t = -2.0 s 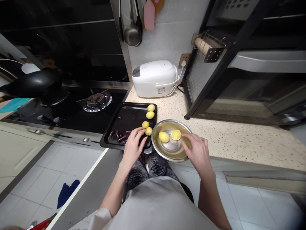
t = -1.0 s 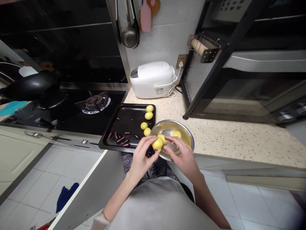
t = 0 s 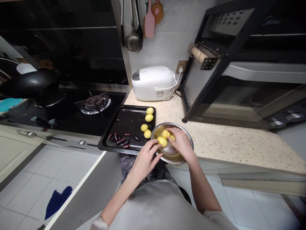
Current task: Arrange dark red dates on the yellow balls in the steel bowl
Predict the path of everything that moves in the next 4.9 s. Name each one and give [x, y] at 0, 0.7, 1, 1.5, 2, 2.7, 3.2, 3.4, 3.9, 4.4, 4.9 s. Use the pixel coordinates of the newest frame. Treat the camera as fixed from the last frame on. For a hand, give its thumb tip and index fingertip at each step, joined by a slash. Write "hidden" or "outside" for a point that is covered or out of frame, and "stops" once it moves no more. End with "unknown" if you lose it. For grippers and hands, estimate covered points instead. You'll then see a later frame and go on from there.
yellow ball: [148, 134] [148, 136] [147, 137] [161, 146] [182, 144] [174, 147] [172, 146] [172, 146] [173, 147] [175, 149] [177, 149]
yellow ball: [144, 128] [144, 128] [144, 128] [144, 128] [144, 128] [144, 134] [144, 135] [146, 134] [164, 148] [169, 151] [170, 151]
left hand: [161, 154]/[164, 147] [148, 138]/[151, 131] [147, 140]/[149, 135] [160, 153]/[164, 144] [152, 145]/[154, 137] [143, 140]/[145, 132] [143, 140]/[144, 134] [145, 139]/[144, 134] [164, 153]/[165, 146] [165, 154]/[168, 149] [153, 137]/[156, 128]
right hand: [168, 135]/[165, 130] [178, 138]/[175, 136] [177, 139]/[173, 138] [160, 151]/[161, 140] [179, 147]/[180, 142] [178, 148]/[177, 146] [173, 146]/[172, 145] [174, 146]/[173, 145] [171, 148]/[168, 145] [173, 149]/[170, 146] [176, 149]/[173, 150]

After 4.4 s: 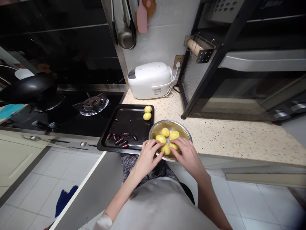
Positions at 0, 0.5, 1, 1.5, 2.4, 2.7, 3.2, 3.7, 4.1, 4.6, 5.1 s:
yellow ball: [147, 116] [147, 116] [148, 118] [158, 123] [169, 140] [162, 141] [162, 143] [159, 144] stops
left hand: [163, 152]/[166, 147] [150, 135]/[153, 127] [147, 122]/[151, 114] [161, 128]/[159, 120] [162, 144]/[167, 132] [159, 141]/[163, 135] [155, 134]/[162, 131] [163, 145]/[162, 143] [166, 147]/[162, 144] [163, 147]/[164, 143] [159, 132]/[161, 130]
right hand: [171, 146]/[168, 144] [174, 147]/[172, 147] [176, 148]/[172, 146] [174, 148]/[169, 143] [169, 144]/[169, 136] [164, 146]/[163, 138] [164, 147]/[162, 140] [160, 148]/[162, 143] [162, 149]/[161, 143] [168, 149]/[166, 147] [173, 147]/[172, 147]

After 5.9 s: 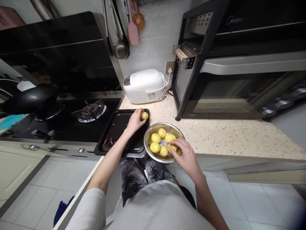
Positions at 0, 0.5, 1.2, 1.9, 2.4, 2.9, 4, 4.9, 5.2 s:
yellow ball: [144, 116] [164, 140] stops
handful of dark red dates: [112, 142] [112, 142] [112, 142] [118, 143] [121, 143] [122, 141] [139, 145] [142, 141] [145, 141]
left hand: [145, 120]/[145, 114] [166, 145]/[166, 136] [142, 139]/[143, 132] [127, 144]/[122, 135] [126, 144]/[125, 141] [127, 139]/[127, 139] [150, 142]/[151, 140] [152, 140]/[154, 138] [156, 141]/[156, 137]
right hand: [170, 146]/[169, 146] [172, 144]/[171, 144] [171, 142]/[168, 139] [168, 142]/[165, 140] [167, 142]/[164, 140] [168, 142]/[165, 140] [171, 134]/[169, 132] [160, 143]/[157, 140] [151, 149]/[151, 141]

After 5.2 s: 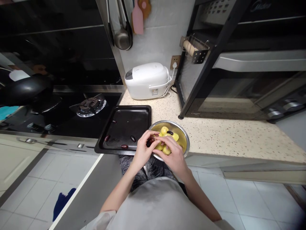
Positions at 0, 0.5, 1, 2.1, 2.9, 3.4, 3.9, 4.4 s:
handful of dark red dates: [150, 141] [146, 138] [140, 139] [136, 139] [134, 140] [136, 142] [136, 143] [134, 144]
left hand: [159, 140]/[160, 135] [154, 133]/[156, 134] [149, 133]/[151, 134] [138, 127]/[139, 130] [134, 129]/[135, 131] [137, 131]/[138, 133] stops
right hand: [154, 148]/[154, 140] [164, 136]/[165, 135] [163, 133]/[161, 132] [159, 137]/[157, 138] [164, 140]/[162, 137] [174, 132]/[171, 130] [173, 129]/[172, 131] [172, 128]/[169, 131]

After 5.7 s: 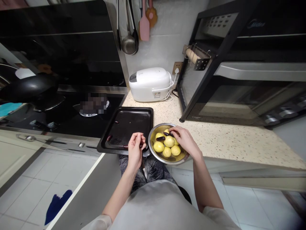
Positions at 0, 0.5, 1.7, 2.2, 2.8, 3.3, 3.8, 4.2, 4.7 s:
handful of dark red dates: [142, 144] [142, 144] [143, 146] [147, 147] [150, 148] hidden hidden hidden hidden
dark red date: hidden hidden hidden hidden [155, 151] [181, 141] [178, 141] hidden hidden
dark red date: hidden hidden hidden hidden hidden [154, 142] [158, 146] [163, 149] [166, 147]
left hand: [142, 134]/[142, 136] [142, 134]/[143, 136] [144, 135]/[144, 137] [149, 137]/[149, 140] [151, 142]/[154, 141] [156, 144]/[151, 136] [162, 148]/[157, 141] [165, 151]/[161, 143] [134, 135]/[134, 129]
right hand: [173, 132]/[168, 133] [173, 132]/[169, 132] [174, 131]/[171, 132] [151, 153]/[148, 149] [158, 153]/[157, 152] [181, 144]/[177, 140] [179, 143]/[176, 142] [166, 150]/[165, 148] [170, 147]/[165, 144]

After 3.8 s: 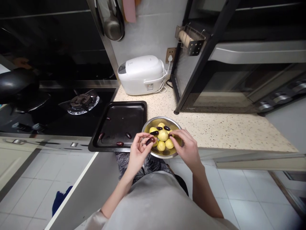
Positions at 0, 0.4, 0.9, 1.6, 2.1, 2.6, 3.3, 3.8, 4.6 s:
dark red date: [150, 141] [155, 144] [160, 141] stops
dark red date: [128, 135] [128, 135] [128, 135] [128, 135] [128, 135] [128, 135] [128, 135] [133, 137] [146, 143]
left hand: [155, 143]/[150, 136] [158, 146]/[154, 138] [125, 132]/[125, 126] [102, 138]/[105, 130] [112, 136]/[117, 129] [122, 143]/[123, 143] [128, 135]/[131, 129] [130, 134]/[131, 136] [142, 140]/[143, 140]
right hand: [172, 137]/[169, 135] [159, 145]/[158, 143] [163, 141]/[159, 138] [164, 138]/[162, 135] [164, 138]/[163, 136] [165, 138]/[164, 136] [167, 140]/[165, 138] [169, 140]/[166, 138] [147, 144]/[142, 143]

